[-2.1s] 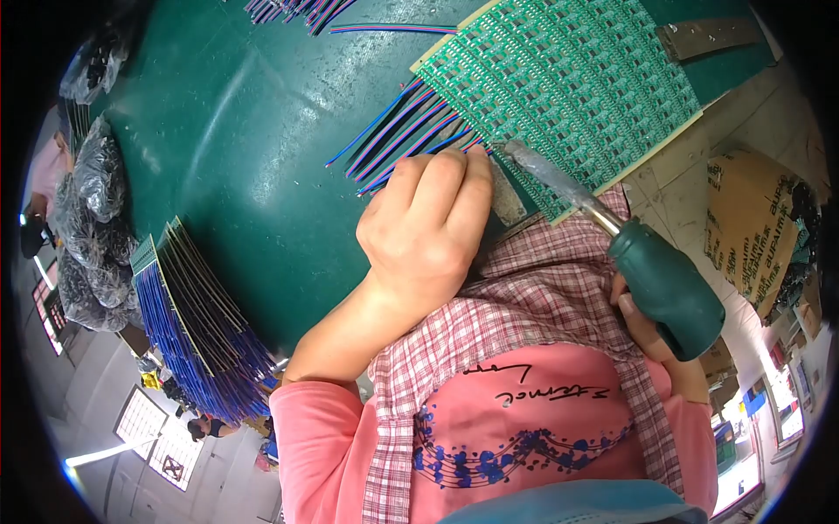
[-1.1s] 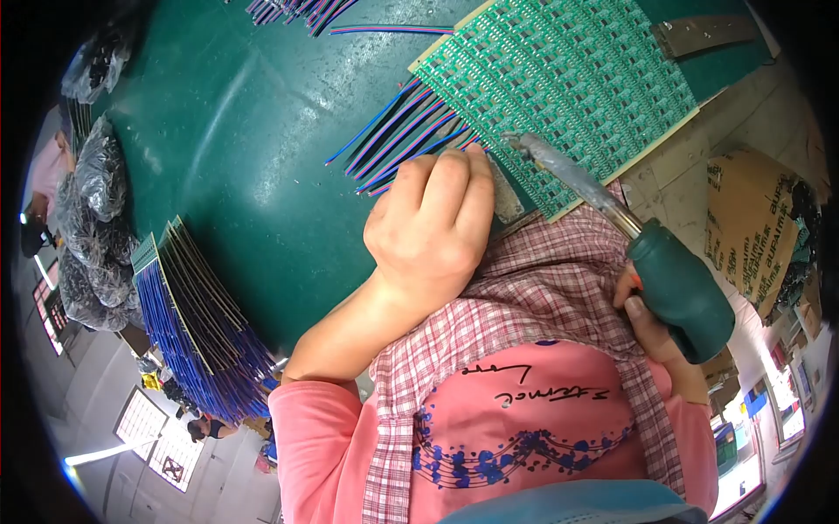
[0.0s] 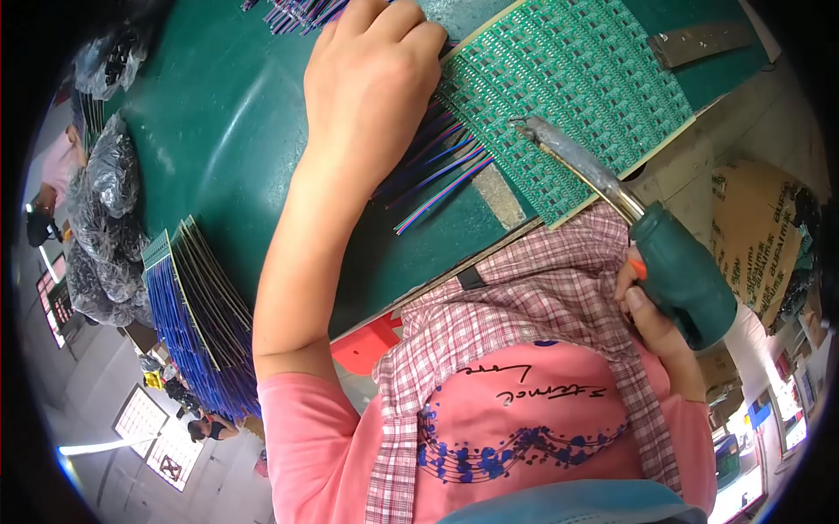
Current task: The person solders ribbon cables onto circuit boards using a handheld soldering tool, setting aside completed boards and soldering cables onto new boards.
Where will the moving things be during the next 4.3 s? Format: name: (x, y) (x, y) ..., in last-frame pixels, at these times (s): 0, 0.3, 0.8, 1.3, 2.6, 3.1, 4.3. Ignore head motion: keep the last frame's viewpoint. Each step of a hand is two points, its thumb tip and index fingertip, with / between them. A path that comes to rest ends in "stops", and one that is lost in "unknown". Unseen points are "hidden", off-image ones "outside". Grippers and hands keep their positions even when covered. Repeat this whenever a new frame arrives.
green-handled soldering gun: (662, 245) (664, 250) (641, 265) (643, 265) (652, 268) (657, 251) (642, 272)
multicolored ribbon cable: (443, 48) (428, 34) (462, 172) (459, 170) (461, 169) (437, 182) (437, 182)
left hand: (422, 45)/(435, 31) (408, 55)/(417, 39) (468, 188)/(484, 168) (474, 188)/(482, 168) (473, 187)/(484, 169) (411, 34)/(403, 12) (473, 189)/(487, 175)
right hand: (618, 296)/(624, 244) (620, 300)/(626, 248) (610, 298)/(614, 281) (615, 294)/(617, 288) (608, 306)/(618, 274) (618, 294)/(619, 272) (610, 302)/(616, 283)

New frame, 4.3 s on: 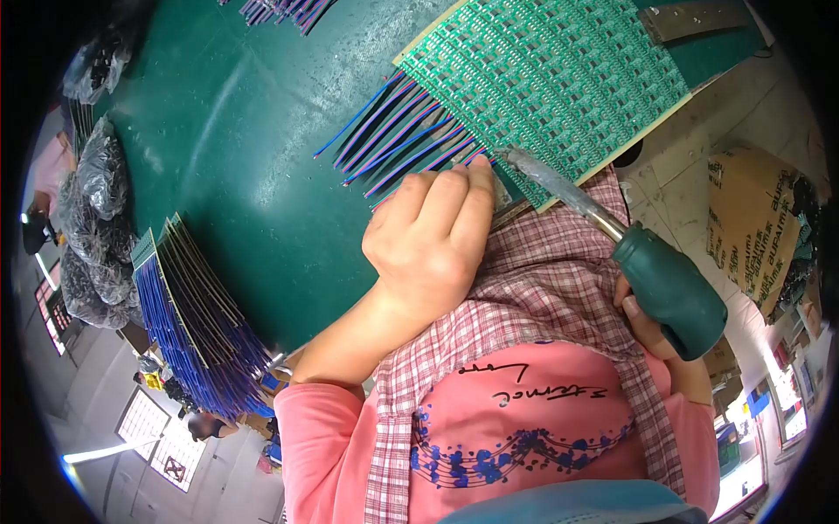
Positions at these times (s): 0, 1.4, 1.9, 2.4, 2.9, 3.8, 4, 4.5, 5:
green-handled soldering gun: (645, 265) (645, 268) (637, 261) (650, 260) (664, 248) (655, 266) (649, 269) (648, 270) (641, 271)
multicolored ribbon cable: (461, 161) (460, 160) (461, 162) (461, 163) (448, 175) stops
left hand: (465, 178)/(479, 162) (466, 180)/(481, 160) (473, 179)/(482, 161) (469, 185)/(481, 165) outside (477, 189)/(491, 185) (476, 186)/(489, 183) stops
right hand: (611, 296)/(618, 276) (620, 292)/(624, 289) (618, 286)/(620, 281) (616, 299)/(621, 270) (626, 286)/(626, 275) (618, 304)/(624, 266) stops

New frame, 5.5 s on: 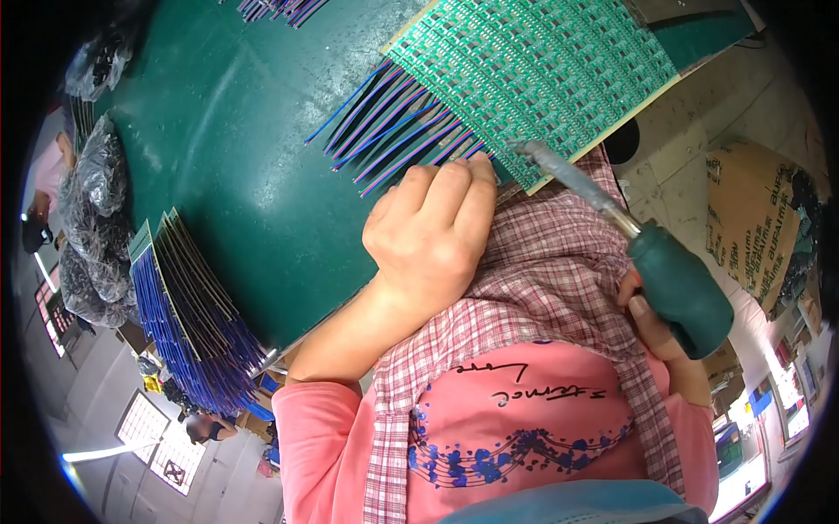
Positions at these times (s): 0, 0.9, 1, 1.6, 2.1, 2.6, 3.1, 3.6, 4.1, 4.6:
green-handled soldering gun: (658, 263) (665, 246) (666, 245) (653, 259) (647, 265) (643, 266) (651, 271) (661, 267) (657, 255) (677, 235)
multicolored ribbon cable: (468, 152) (453, 163) stops
multicolored ribbon cable: hidden hidden outside (482, 163) (478, 162) (478, 162) (477, 161) (479, 162) (506, 176) (506, 176)
left hand: (465, 173)/(479, 164) outside outside (469, 184)/(488, 172) (467, 185)/(484, 171) (467, 184)/(484, 170) (468, 183)/(483, 171) (470, 184)/(485, 172) (462, 179)/(463, 163) outside
right hand: (613, 299)/(620, 277) (622, 287)/(621, 268) (624, 290)/(617, 266) (615, 301)/(615, 281) (611, 301)/(619, 268) (626, 292)/(625, 285) (625, 295)/(626, 286) (625, 310)/(631, 271) (617, 290)/(625, 263) (634, 288)/(630, 250)

